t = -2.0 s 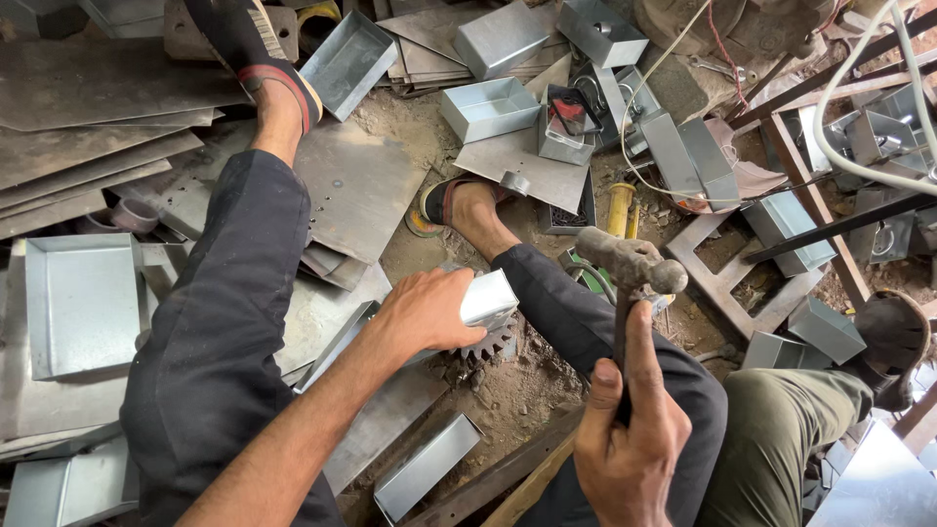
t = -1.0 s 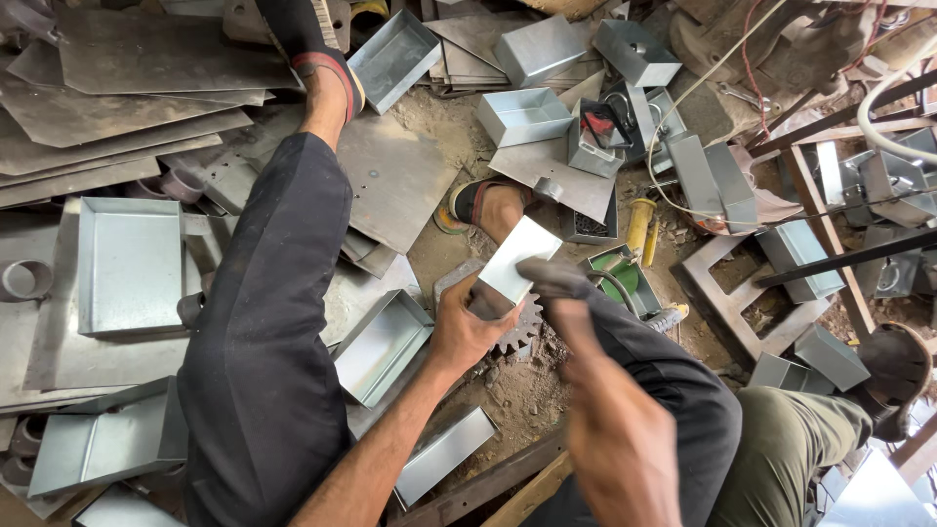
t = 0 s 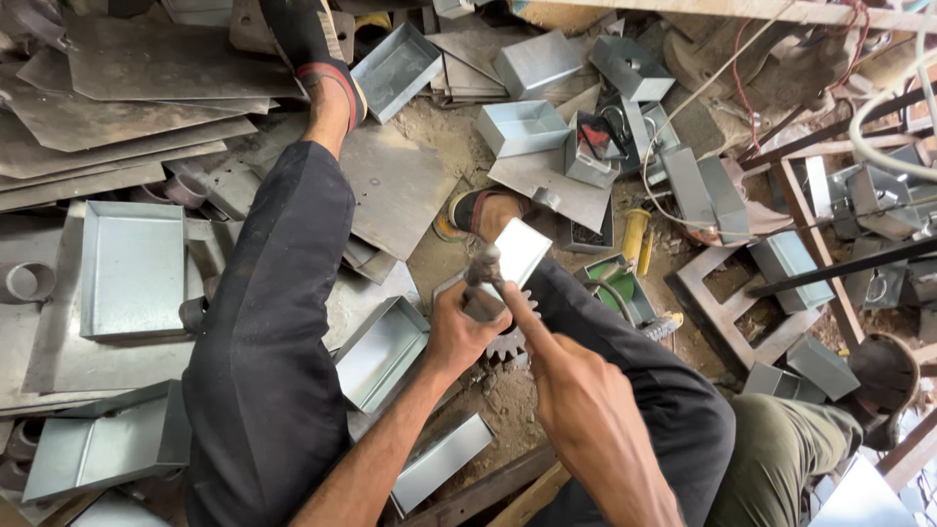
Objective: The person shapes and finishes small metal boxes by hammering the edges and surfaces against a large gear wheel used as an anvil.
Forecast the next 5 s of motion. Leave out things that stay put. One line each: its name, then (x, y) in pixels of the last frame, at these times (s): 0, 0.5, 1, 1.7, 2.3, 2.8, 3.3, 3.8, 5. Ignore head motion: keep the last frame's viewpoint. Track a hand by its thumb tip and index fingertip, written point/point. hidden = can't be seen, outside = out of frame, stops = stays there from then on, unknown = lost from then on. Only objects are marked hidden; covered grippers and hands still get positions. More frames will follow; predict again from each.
ball-peen hammer: (498, 287) (544, 310) (548, 341) (652, 351) (651, 332) (585, 374) (579, 380) (532, 342) (532, 340)
small galvanized metal box: (508, 268) (510, 275) (514, 273) (500, 307) (498, 308) (495, 320) (480, 317) (483, 318) (476, 309)
left hand: (515, 311)/(507, 292) (521, 319)/(508, 291) (524, 314)/(510, 283) (510, 335)/(490, 301) (508, 336)/(489, 304) (520, 340)/(508, 286) (493, 335)/(482, 304) (502, 328)/(486, 304) (499, 317)/(470, 297)
right hand: (546, 338)/(536, 256) (566, 383)/(564, 308) (578, 410)/(578, 347) (654, 418)/(668, 366) (627, 404)/(660, 345) (572, 411)/(598, 371) (572, 415)/(589, 377) (531, 399)/(541, 351) (520, 397)/(538, 345)

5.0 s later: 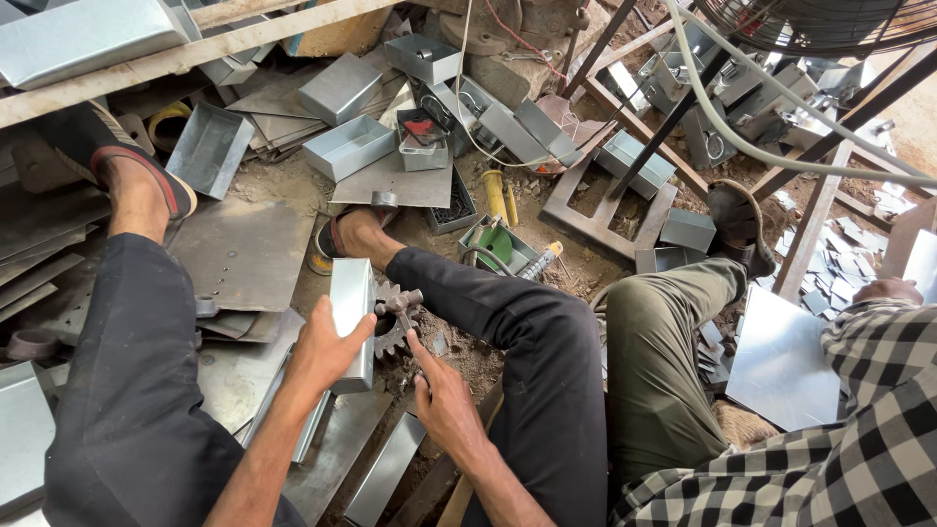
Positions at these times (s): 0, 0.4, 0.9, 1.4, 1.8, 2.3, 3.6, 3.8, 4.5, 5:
ball-peen hammer: (406, 325) (403, 323) (401, 322) (440, 326) (455, 296) (477, 312) (439, 319) (439, 321) (480, 300) (477, 328)
small galvanized metal box: (351, 322) (350, 322) (347, 323) (351, 301) (337, 306) (302, 296) (311, 308) (325, 312) (343, 337) (360, 296)
left hand: (372, 319)/(345, 314) (371, 317)/(347, 310) (366, 313)/(352, 306) (373, 334)/(345, 285) (396, 349)/(354, 311) (289, 291)/(288, 280) (314, 323)/(258, 281) (312, 324)/(280, 299) (316, 313)/(320, 308) (322, 281)/(322, 277)
right hand: (418, 380)/(412, 327) (416, 380)/(410, 325) (414, 382)/(408, 325) (436, 363)/(449, 315) (463, 358)/(469, 300) (477, 372)/(496, 317) (454, 373)/(453, 316) (454, 374)/(455, 316) (476, 362)/(483, 308) (478, 374)/(470, 367)

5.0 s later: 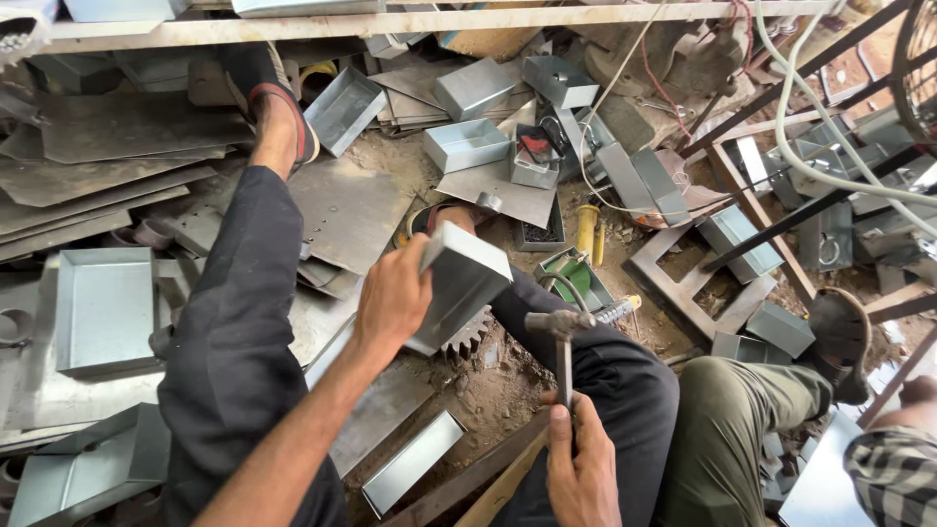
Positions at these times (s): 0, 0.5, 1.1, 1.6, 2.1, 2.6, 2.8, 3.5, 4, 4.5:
ball-peen hammer: (564, 354) (726, 281) (589, 278) (610, 309) (672, 301) (545, 267) (636, 300) (569, 356) (545, 325) (584, 310)
small galvanized metal box: (457, 287) (444, 287) (447, 286) (453, 283) (421, 303) (423, 308) (426, 308) (437, 349) (425, 307) (427, 311)
left hand: (430, 263)/(429, 259) (414, 290)/(407, 271) (415, 290)/(409, 269) (420, 296)/(414, 261) (428, 291)/(431, 278) (430, 290)/(430, 285) (434, 291)/(433, 286) (463, 363)/(438, 308) (454, 341)/(420, 271) (464, 339)/(421, 274)
right hand: (554, 399)/(544, 389) (608, 330)/(611, 325) (540, 313)/(534, 317) (577, 368)/(571, 364) (624, 354)/(614, 352) (537, 319)/(534, 331) (576, 336)/(571, 340) (550, 389)/(535, 386) (540, 367)/(534, 362) (562, 348)/(560, 339)

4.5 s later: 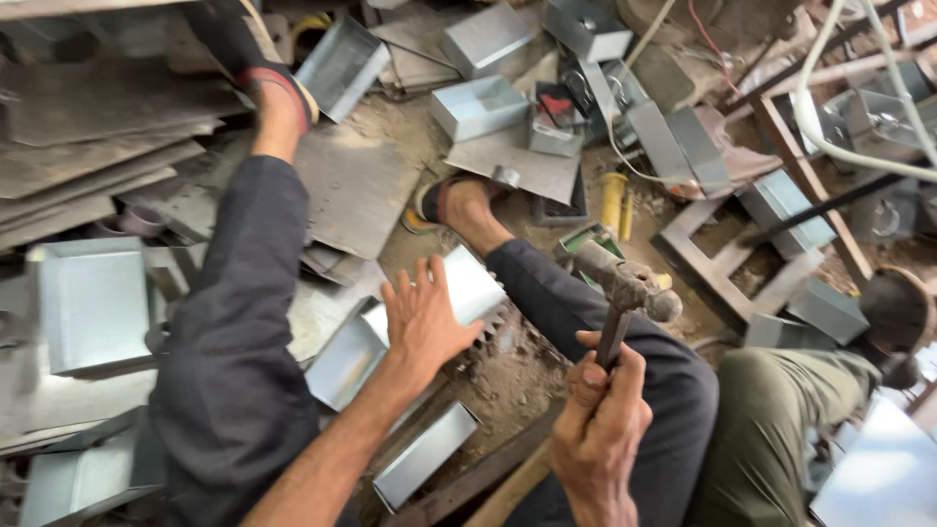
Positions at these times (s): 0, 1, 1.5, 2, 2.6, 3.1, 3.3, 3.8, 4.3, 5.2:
ball-peen hammer: (616, 316) (593, 354) (519, 311) (611, 269) (643, 316) (660, 286) (617, 317) (652, 314) (601, 307) (598, 313)
small galvanized metal box: (439, 297) (466, 285) (465, 277) (468, 279) (484, 317) (452, 291) (461, 291) (463, 302) stops
left hand: (478, 328)/(432, 257) (504, 328)/(430, 252) (503, 323)/(428, 247) (504, 324)/(426, 245) (504, 360)/(459, 266) (480, 318)/(472, 260) (516, 354)/(500, 287) (478, 330)/(455, 293) (486, 326)/(470, 287) (488, 326)/(462, 288)
right hand: (590, 360)/(586, 346) (590, 421)/(615, 354) (538, 393)/(540, 317) (599, 349)/(615, 280) (636, 393)/(667, 331) (653, 373)/(680, 312) (620, 388)/(639, 332) (637, 404)/(664, 350) (594, 383)/(611, 326) (589, 376)/(615, 329)

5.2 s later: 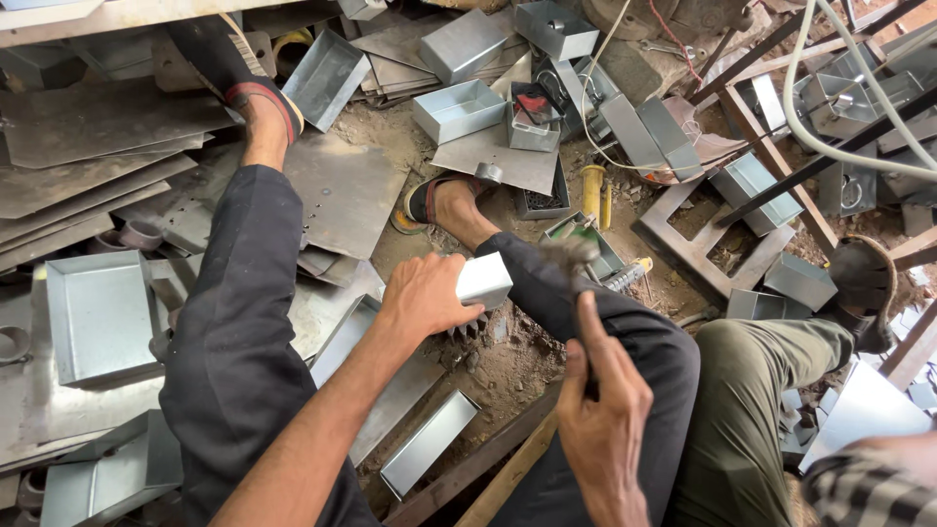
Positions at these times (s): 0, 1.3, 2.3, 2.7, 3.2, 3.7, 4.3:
ball-peen hammer: (578, 281) (428, 238) (465, 193) (462, 187) (425, 213) (590, 260) (567, 314)
small galvanized metal box: (461, 287) (455, 252) (456, 250) (456, 251) (454, 254) (459, 274) (456, 285)
left hand: (480, 308)/(453, 275) (467, 288)/(452, 265) (469, 285)/(451, 260) (470, 286)/(448, 256) (466, 288)/(451, 262) (465, 305)/(456, 298) (426, 321)/(433, 228)
right hand: (574, 340)/(594, 294) (476, 322)/(456, 257) (491, 291)/(482, 225) (492, 284)/(478, 216) (492, 293)/(461, 221) (573, 324)/(577, 292) (549, 348)/(544, 332)

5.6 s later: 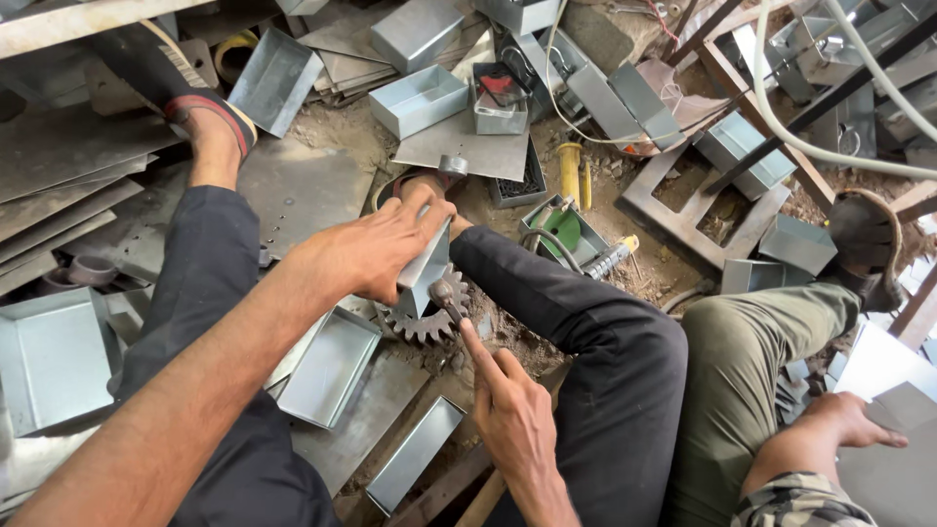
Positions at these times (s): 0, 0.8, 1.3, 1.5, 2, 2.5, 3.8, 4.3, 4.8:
ball-peen hammer: (454, 312) (447, 308) (435, 304) (445, 293) (531, 305) (529, 270) (517, 323) (519, 321) (513, 316)
small galvanized metal box: (423, 261) (420, 263) (420, 274) (414, 276) (390, 290) (386, 301) (389, 322) (398, 306) (423, 301)
left hand: (380, 292)/(442, 201) (379, 294)/(446, 207) (379, 293)/(452, 222) (369, 291)/(443, 221) (357, 311)/(338, 262) (352, 310)/(366, 318) (365, 335)/(331, 320) (358, 329)/(346, 282) (427, 324)/(407, 257)
right hand: (478, 369)/(468, 316) (467, 359)/(453, 307) (462, 350)/(448, 300) (470, 343)/(458, 294) (522, 346)/(542, 303) (536, 347)/(544, 296) (512, 352)/(526, 321) stops

